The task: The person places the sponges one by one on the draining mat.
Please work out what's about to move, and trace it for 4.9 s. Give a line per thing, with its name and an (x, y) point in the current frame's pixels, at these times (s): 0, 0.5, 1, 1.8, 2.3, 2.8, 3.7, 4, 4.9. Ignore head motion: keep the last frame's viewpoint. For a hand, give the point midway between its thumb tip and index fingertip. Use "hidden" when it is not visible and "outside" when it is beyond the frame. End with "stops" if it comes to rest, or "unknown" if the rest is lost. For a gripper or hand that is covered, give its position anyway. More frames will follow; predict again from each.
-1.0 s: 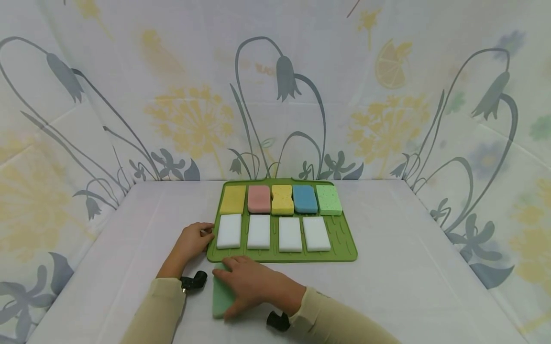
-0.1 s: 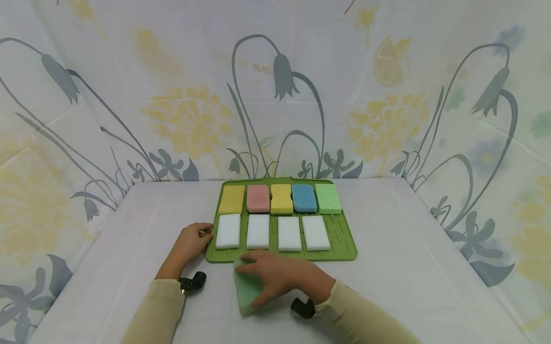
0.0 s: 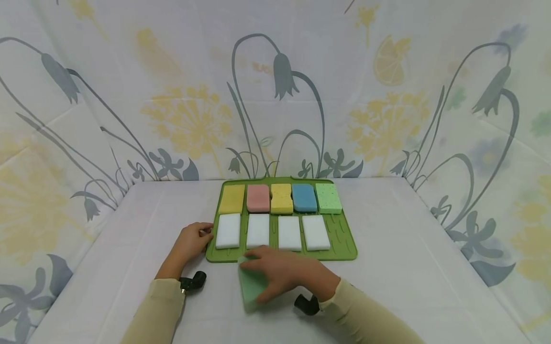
green sponge: (253, 283) (268, 264) (284, 250) (310, 237) (323, 233) (333, 227) (341, 227) (340, 229) (336, 231)
right hand: (249, 283) (266, 267) (282, 254) (306, 241) (319, 236) (330, 229) (337, 228) (336, 229) (332, 232)

